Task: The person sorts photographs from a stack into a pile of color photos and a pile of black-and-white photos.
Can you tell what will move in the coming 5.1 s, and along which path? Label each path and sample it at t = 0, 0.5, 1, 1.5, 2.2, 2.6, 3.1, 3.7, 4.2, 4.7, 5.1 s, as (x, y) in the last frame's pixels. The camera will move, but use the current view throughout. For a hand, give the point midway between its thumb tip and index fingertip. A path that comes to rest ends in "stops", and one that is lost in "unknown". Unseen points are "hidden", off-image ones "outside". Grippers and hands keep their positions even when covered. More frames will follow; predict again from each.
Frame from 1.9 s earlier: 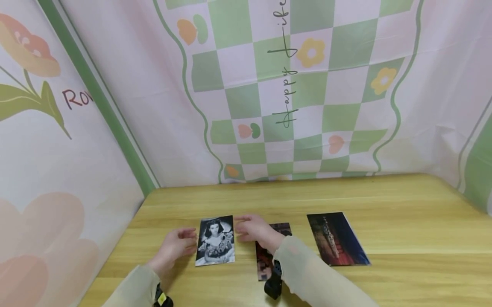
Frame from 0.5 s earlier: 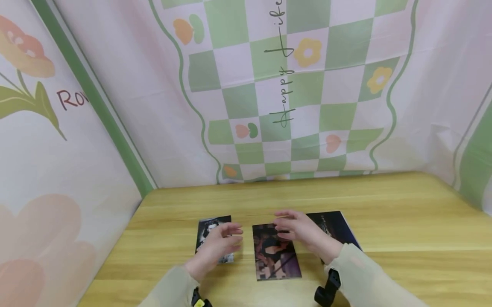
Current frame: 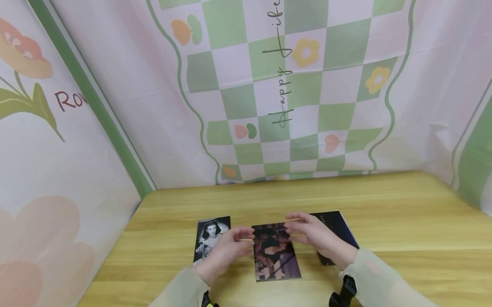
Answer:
reddish-purple color photo: (275, 251) (275, 251) (275, 251) (275, 251) (276, 250) (276, 251) (275, 248) (277, 245) (287, 246) (305, 238) (322, 236)
left hand: (264, 237) (263, 240) (263, 243) (263, 243) (263, 243) (262, 242) (262, 241) (265, 242) (275, 241) (291, 232) (308, 229)
right hand: (297, 220) (305, 228) (305, 232) (304, 233) (304, 233) (303, 233) (304, 231) (304, 231) (313, 230) (328, 224) (346, 221)

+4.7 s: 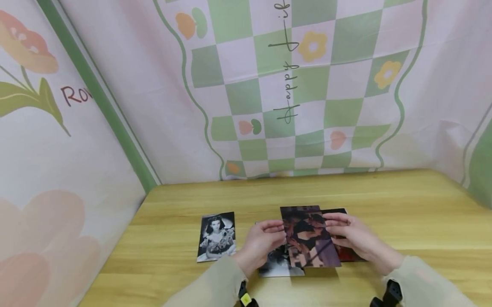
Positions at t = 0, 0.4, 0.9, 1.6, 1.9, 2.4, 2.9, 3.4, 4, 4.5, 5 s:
reddish-purple color photo: (309, 236) (327, 234) (338, 233) stops
left hand: (295, 229) (313, 226) (326, 229) (326, 230) (324, 230) (321, 226) (317, 222) (297, 223) (277, 229) (266, 233) (262, 238)
right hand: (333, 222) (351, 220) (361, 222) (364, 221) (364, 221) (366, 218) (356, 212) (343, 216) (321, 224) (314, 232) (310, 237)

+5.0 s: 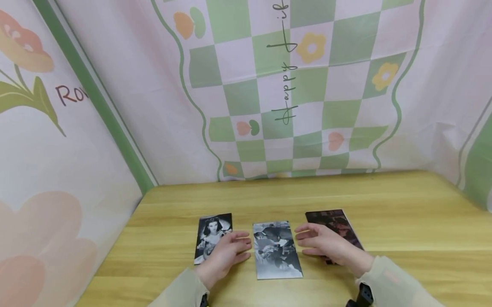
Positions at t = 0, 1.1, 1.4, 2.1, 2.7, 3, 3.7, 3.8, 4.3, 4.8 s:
gray black-and-white group photo: (277, 249) (278, 250) (277, 249) (274, 248) (258, 247) (244, 243) (215, 239) stops
left hand: (259, 239) (262, 240) (262, 240) (261, 242) (246, 241) (232, 238) (208, 236) (207, 236) stops
right hand: (308, 239) (305, 240) (305, 238) (302, 235) (286, 232) (271, 227) (244, 226) stops

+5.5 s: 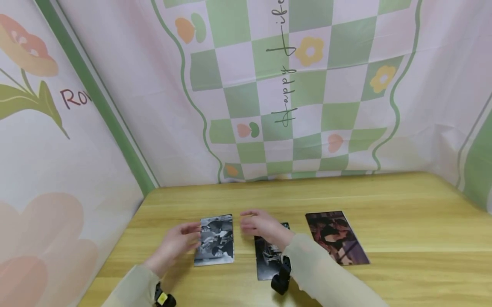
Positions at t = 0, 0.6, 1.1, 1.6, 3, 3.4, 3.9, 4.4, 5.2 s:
dark black-and-white photo with white patches: (271, 254) (271, 254) (271, 254) (271, 254) (278, 251) (278, 250) (277, 249) (276, 249) (253, 243)
left hand: (210, 230) (229, 226) (250, 226) (261, 233) (262, 241) (263, 240) (264, 240) (265, 240) (244, 233)
right hand: (251, 218) (268, 211) (281, 213) (295, 220) (303, 233) (304, 231) (302, 233) (301, 234) (281, 225)

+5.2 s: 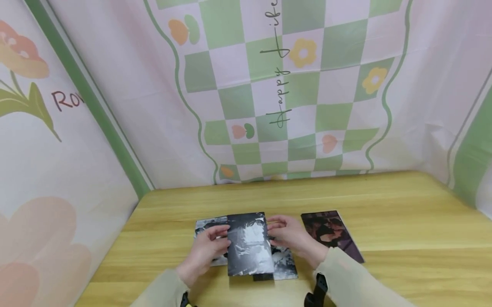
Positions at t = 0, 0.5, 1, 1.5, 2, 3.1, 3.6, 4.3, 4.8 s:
dark black-and-white photo with white patches: (249, 244) (224, 240) (210, 242) (206, 242) (208, 243) stops
left hand: (240, 235) (217, 232) (204, 234) (200, 237) (203, 238) (204, 237) (205, 234) (234, 234) (251, 238)
right hand: (277, 225) (253, 221) (238, 225) (234, 225) (236, 226) (239, 227) (240, 220) (262, 220) (280, 228)

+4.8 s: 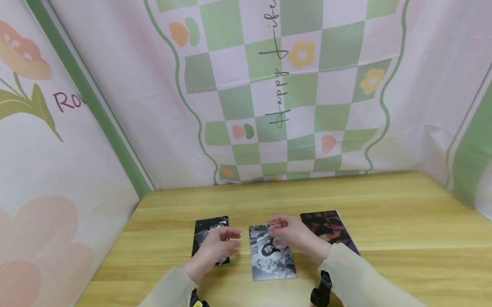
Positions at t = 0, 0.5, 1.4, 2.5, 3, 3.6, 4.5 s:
light black-and-white photo of a reclining woman: (271, 252) (271, 252) (271, 252) (269, 246) (266, 247) (254, 243) (217, 239)
left hand: (250, 238) (256, 244) (258, 245) (258, 243) (255, 242) (246, 238) (210, 236)
right hand: (279, 227) (296, 232) (300, 237) (298, 235) (292, 233) (282, 228) (245, 225)

